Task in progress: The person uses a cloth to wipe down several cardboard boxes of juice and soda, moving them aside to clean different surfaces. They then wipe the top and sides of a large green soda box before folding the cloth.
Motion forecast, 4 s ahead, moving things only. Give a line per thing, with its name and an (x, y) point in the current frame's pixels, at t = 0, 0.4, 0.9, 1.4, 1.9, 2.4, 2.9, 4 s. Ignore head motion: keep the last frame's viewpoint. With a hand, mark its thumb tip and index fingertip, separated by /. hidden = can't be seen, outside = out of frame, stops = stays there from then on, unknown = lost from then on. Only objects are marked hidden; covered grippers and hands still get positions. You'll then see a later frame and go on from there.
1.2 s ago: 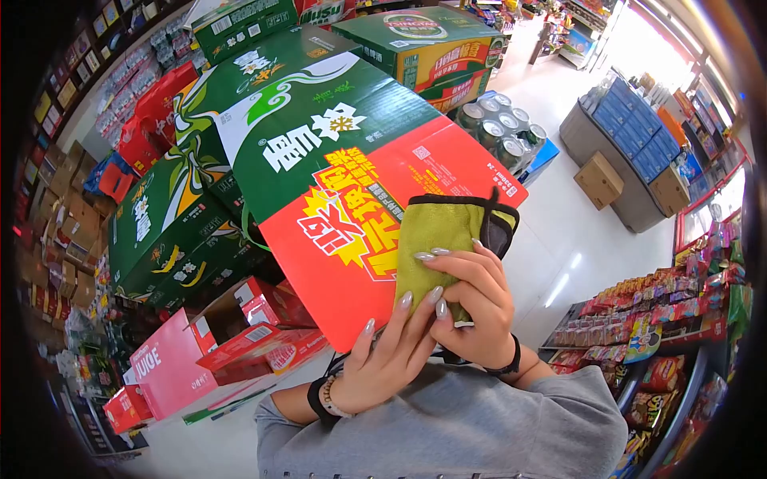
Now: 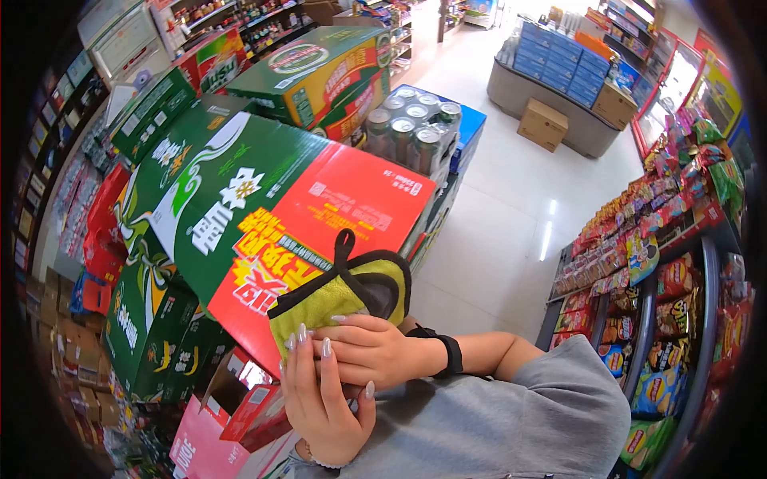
yellow-green cloth with black trim: (342, 305) (383, 245) (543, 184) (590, 162) (557, 104) (518, 78) (502, 50) (476, 48)
left hand: (365, 382)/(326, 348) (422, 348)/(408, 311) (509, 231)/(515, 208) (573, 164)/(576, 152) (553, 101)/(551, 98) (514, 78)/(512, 77) (501, 50)/(498, 50) (478, 52)/(482, 52)
right hand: (331, 374)/(320, 358) (374, 311)/(367, 300) (540, 187)/(535, 174) (594, 155)/(584, 148) (559, 108)/(553, 104) (522, 78)/(516, 78) (505, 48)/(501, 50) (472, 45)/(480, 43)

